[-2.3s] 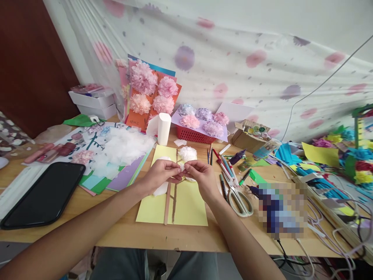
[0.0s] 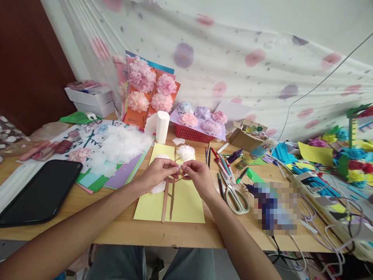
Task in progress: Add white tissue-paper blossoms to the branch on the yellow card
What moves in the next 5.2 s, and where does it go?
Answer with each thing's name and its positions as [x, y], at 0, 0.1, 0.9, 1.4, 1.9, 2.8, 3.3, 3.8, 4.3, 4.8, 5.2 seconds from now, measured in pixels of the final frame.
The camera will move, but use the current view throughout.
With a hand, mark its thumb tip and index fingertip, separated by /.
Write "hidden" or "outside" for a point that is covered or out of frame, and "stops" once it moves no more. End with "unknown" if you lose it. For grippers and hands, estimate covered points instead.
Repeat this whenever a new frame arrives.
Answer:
brown wooden pencil: [167, 187] [167, 187] [167, 187] [167, 189] [202, 164] [198, 164] [198, 164] [199, 163] [198, 164] [198, 164] [203, 165]
left hand: [184, 168]/[181, 171] [183, 166]/[179, 170] [182, 167]/[182, 169] [182, 167]/[183, 168] [182, 166]/[182, 169] [182, 166]/[183, 169] [182, 166]/[183, 169] [182, 166]/[183, 169] [182, 166]/[183, 169] [182, 166]/[183, 169] [180, 161]/[182, 163]
right hand: [179, 165]/[181, 169] [182, 162]/[182, 168] [170, 210]/[174, 211] [170, 209]/[175, 212] [203, 165]/[201, 167] [199, 165]/[197, 166] [198, 165]/[196, 166] [199, 164]/[197, 165] [198, 165]/[197, 166] [198, 164]/[197, 166] [205, 166]/[204, 168]

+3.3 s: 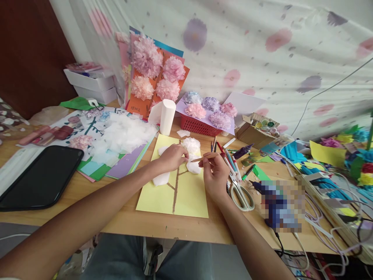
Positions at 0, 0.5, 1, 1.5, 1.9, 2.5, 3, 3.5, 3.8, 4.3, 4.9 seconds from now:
brown wooden pencil: [205, 158] [206, 158] [205, 158] [205, 158] [210, 159] [176, 175] stops
small white tissue piece: hidden hidden hidden hidden hidden hidden [143, 133] [188, 158] [190, 157] [193, 155] [194, 155]
left hand: [186, 159]/[187, 162] [187, 159]/[187, 162] [187, 159]/[187, 163] [186, 159]/[187, 162] [185, 154]/[187, 156] [140, 130]/[141, 130] [146, 129]/[147, 133] [191, 155]/[186, 160] [180, 151]/[179, 154] [172, 164]/[171, 167] [173, 164]/[175, 165]
right hand: [205, 159]/[203, 161] [206, 158]/[204, 159] [205, 159]/[203, 160] [205, 158]/[203, 160] [213, 160]/[211, 163] [178, 195]/[175, 195] [181, 166]/[172, 164] [188, 156]/[188, 156] [192, 154]/[192, 156] [197, 152]/[198, 153] [198, 152]/[198, 153]

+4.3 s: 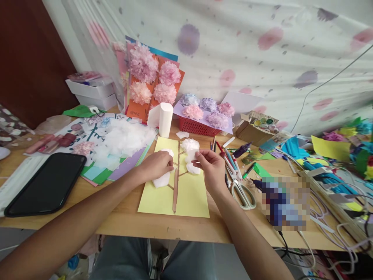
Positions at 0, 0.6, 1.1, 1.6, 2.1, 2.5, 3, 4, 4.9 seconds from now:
small white tissue piece: [192, 156] [192, 156] [196, 154] [190, 158] [184, 159] [183, 159] [185, 161] [186, 163] [185, 164]
left hand: [172, 166]/[171, 169] [173, 165]/[175, 166] [150, 144]/[150, 146] [193, 159]/[191, 157] [187, 155]/[186, 157] [185, 154]/[184, 155] [187, 156]/[185, 153] [189, 163]/[185, 163] [185, 163]/[186, 165]
right hand: [195, 152]/[196, 154] [196, 153]/[196, 154] [199, 151]/[198, 153] [194, 155]/[194, 156] [187, 160]/[187, 158] [188, 160]/[186, 159] [189, 162]/[184, 162] [185, 162]/[186, 160] [185, 162]/[187, 162]

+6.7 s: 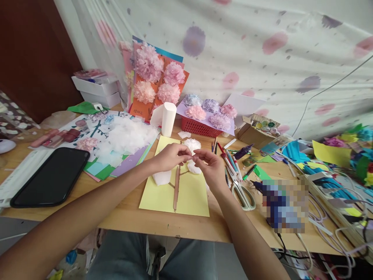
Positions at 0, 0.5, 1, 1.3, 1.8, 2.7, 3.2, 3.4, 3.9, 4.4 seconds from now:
brown wooden pencil: [177, 177] [177, 177] [177, 177] [179, 182] [208, 161] [205, 161] stops
left hand: [193, 157]/[191, 160] [191, 159]/[189, 162] [189, 158]/[187, 160] [188, 159]/[187, 162] [188, 159]/[187, 163] [187, 159]/[187, 162] [187, 159]/[187, 162] [187, 159]/[187, 162] [187, 158]/[187, 162] [184, 158]/[185, 161]
right hand: [193, 157]/[193, 152] [201, 155]/[200, 153] [179, 205]/[179, 207] [181, 212]/[184, 214] [212, 161]/[210, 164] [208, 162]/[206, 164] [205, 165]/[202, 164] [203, 166]/[200, 165] [206, 165]/[202, 165] [208, 166]/[205, 166]

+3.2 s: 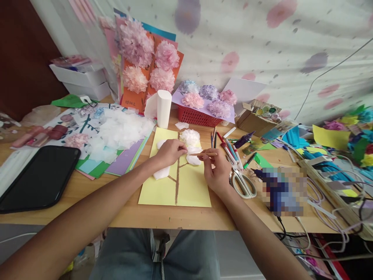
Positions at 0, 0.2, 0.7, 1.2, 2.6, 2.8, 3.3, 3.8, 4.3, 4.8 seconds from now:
brown wooden pencil: [204, 154] [204, 155] [205, 154] [206, 155] [178, 171] stops
small white tissue piece: hidden hidden hidden hidden hidden [134, 133] [171, 139] [190, 152] stops
left hand: [186, 151]/[186, 154] [186, 151]/[186, 154] [186, 150]/[186, 153] [183, 150]/[184, 153] [135, 137]/[136, 134] [131, 134]/[132, 136] [175, 141]/[174, 136] [193, 152]/[192, 150] [191, 151]/[187, 154] [188, 150]/[187, 150]
right hand: [206, 156]/[202, 155] [204, 157]/[200, 156] [206, 156]/[202, 156] [208, 157]/[205, 157] [185, 170]/[177, 170] [183, 166]/[175, 166] [188, 152]/[188, 148] [192, 152]/[191, 152] stops

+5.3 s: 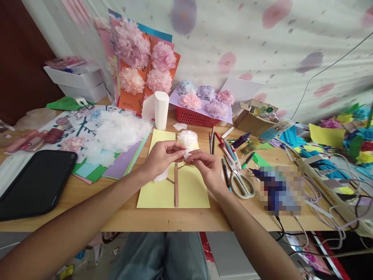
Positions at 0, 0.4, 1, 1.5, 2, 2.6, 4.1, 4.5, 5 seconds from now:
left hand: [188, 152]/[186, 150] [189, 152]/[186, 152] [191, 154]/[186, 157] [191, 156]/[186, 159] [190, 151]/[184, 157] [190, 158]/[186, 158] [192, 154]/[188, 154] [191, 157]/[187, 156] [194, 159]/[190, 156]
right hand: [192, 158]/[188, 160] [186, 158]/[186, 158] [186, 158]/[186, 159] [186, 160]/[187, 161] [185, 162]/[187, 162] [187, 159]/[188, 157] [193, 156]/[189, 158] [189, 158]/[190, 157] [191, 155]/[193, 154]

